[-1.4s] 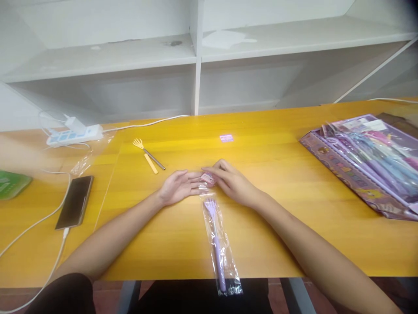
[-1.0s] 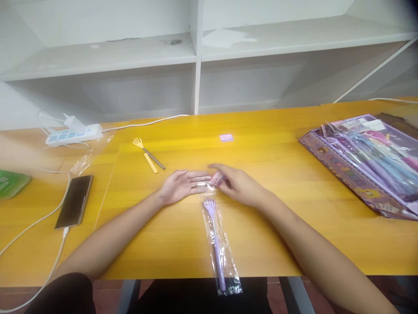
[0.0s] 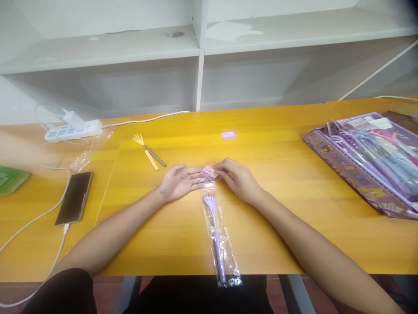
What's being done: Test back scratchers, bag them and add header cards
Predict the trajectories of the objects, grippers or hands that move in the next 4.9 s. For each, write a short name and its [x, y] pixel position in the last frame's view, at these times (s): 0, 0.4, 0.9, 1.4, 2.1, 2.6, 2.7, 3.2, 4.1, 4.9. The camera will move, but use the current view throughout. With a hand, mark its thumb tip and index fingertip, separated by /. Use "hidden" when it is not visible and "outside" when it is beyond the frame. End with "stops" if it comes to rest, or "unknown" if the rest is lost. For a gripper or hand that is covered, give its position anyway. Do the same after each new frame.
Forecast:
pink header card: [210, 173] [209, 177] [208, 181] [207, 183] [206, 179] [203, 180] [204, 179] [204, 177] [208, 178] [204, 180]
purple back scratcher in clear bag: [218, 236] [219, 238] [219, 238] [219, 236] [215, 231] [210, 231] [206, 230] [196, 225] [211, 228] [213, 230]
left hand: [187, 164]/[208, 170] [188, 166]/[209, 171] [187, 165]/[209, 170] [187, 165]/[208, 168] [200, 178]/[202, 159] [204, 180]/[204, 172] [203, 179]/[203, 172] [201, 176]/[203, 172] [204, 185]/[208, 187] [206, 183]/[199, 187]
right hand: [218, 172]/[212, 171] [219, 174]/[206, 175] [215, 178]/[206, 177] [218, 181]/[205, 178] [210, 178]/[208, 172] [210, 175]/[207, 179] [209, 176]/[207, 181] [216, 183]/[216, 190] [211, 174]/[211, 183] [204, 180]/[211, 188]

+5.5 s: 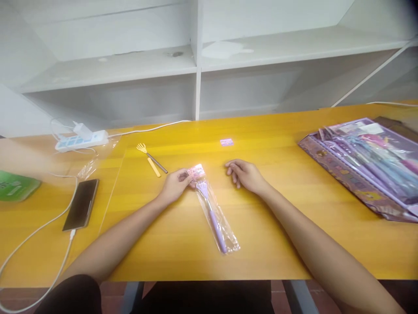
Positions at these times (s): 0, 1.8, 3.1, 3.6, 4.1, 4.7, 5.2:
yellow-claw telescopic metal back scratcher: [152, 158] [152, 158] [153, 162] [150, 161] [153, 158] [201, 222] [214, 192]
yellow handle sleeve: [154, 167] [154, 167] [154, 167] [149, 174] [144, 179] [125, 178] [146, 176]
left hand: [196, 176]/[193, 178] [200, 183]/[197, 187] [145, 151]/[146, 152] [149, 156]/[146, 151] [152, 150]/[151, 146] [223, 217]/[224, 221] unknown
right hand: [226, 164]/[225, 170] [321, 133]/[311, 133] [238, 171]/[233, 173] [238, 171]/[233, 173] [238, 171]/[234, 173] [215, 204]/[202, 199] [224, 188]/[223, 193]

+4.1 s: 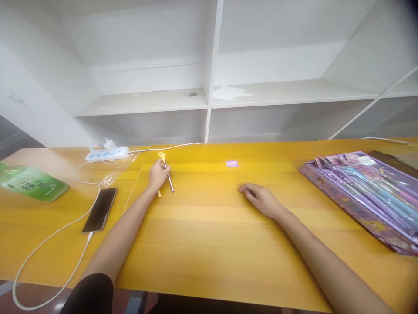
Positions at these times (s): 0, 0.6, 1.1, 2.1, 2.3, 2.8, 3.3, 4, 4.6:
yellow-claw telescopic metal back scratcher: [167, 173] [209, 237] [222, 210] [235, 186] [229, 191] [229, 192] [230, 197] [230, 199] [230, 205]
yellow handle sleeve: [158, 190] [145, 187] [162, 187] [197, 187] [199, 190] [199, 189] [201, 194] [200, 194] [207, 202]
left hand: [168, 166]/[167, 161] [231, 232]/[231, 237] unknown
right hand: [245, 191]/[240, 192] [223, 220]/[210, 213] [232, 206]/[230, 211] [245, 191]/[243, 193] [240, 195]/[237, 196] [240, 196]/[236, 197] [244, 201]/[237, 199] [243, 204]/[234, 202] [235, 209]/[227, 207]

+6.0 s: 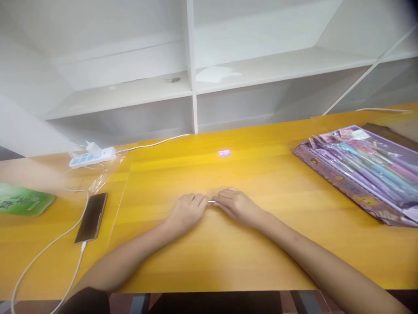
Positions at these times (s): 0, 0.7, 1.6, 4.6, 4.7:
yellow-claw telescopic metal back scratcher: [214, 202] [214, 169] [220, 178] [219, 170] [218, 171]
left hand: [203, 204]/[204, 203] [141, 177]/[143, 179] [137, 183]/[139, 183] [151, 179]/[155, 177] [165, 178]/[168, 176]
right hand: [216, 203]/[213, 203] [266, 165]/[276, 171] [302, 174]/[293, 173] [291, 170]/[278, 169] [269, 170]/[258, 170]

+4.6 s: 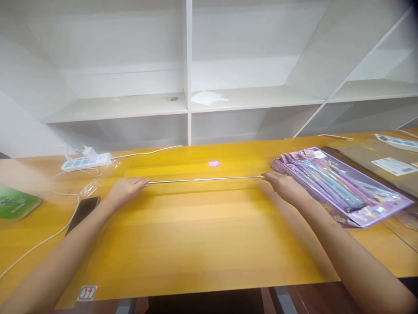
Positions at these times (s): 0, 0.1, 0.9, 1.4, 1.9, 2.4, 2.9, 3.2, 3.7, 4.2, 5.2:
yellow-claw telescopic metal back scratcher: [209, 179] [208, 180] [201, 176] [202, 176] [215, 183] [214, 185] [214, 182] [202, 183] [201, 185] [202, 188] [204, 189]
left hand: [147, 185]/[150, 183] [159, 185]/[162, 183] [193, 178]/[188, 179] [197, 179]/[194, 180] [146, 187]/[146, 189] [143, 187]/[144, 189] [143, 187]/[142, 189] [190, 185]/[188, 186] [194, 188]/[190, 189] [189, 191]/[189, 190] [112, 178]/[104, 174]
right hand: [269, 181]/[259, 180] [251, 181]/[243, 180] [205, 178]/[204, 178] [205, 179]/[204, 179] [275, 187]/[274, 188] unknown

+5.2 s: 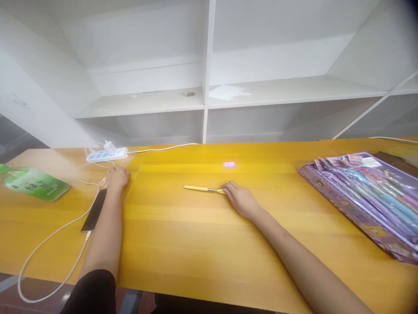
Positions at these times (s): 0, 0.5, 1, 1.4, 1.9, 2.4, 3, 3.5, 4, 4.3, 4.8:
yellow handle sleeve: [196, 188] [196, 188] [198, 186] hidden hidden hidden hidden hidden hidden hidden [204, 186]
clear plastic bag: [115, 172] [140, 168] [199, 171] [197, 169] [182, 172] [185, 180] [192, 181] [192, 184] [189, 185] [188, 181] [186, 177]
left hand: [127, 171]/[120, 167] [144, 162]/[142, 158] [198, 171]/[191, 167] [198, 176]/[193, 173] [207, 195]/[206, 182] [204, 191]/[204, 182] [203, 193]/[204, 179] [203, 191]/[204, 183] [203, 194]/[205, 180] [202, 191]/[200, 180] [197, 185]/[194, 175]
right hand: [224, 189]/[222, 191] [224, 189]/[222, 191] [218, 194]/[213, 189] [207, 215]/[206, 201] [219, 198]/[216, 198] [219, 198]/[213, 191] [220, 200]/[211, 193] [218, 201]/[209, 194] [219, 200]/[206, 194] [222, 200]/[210, 192] [224, 190]/[224, 194]

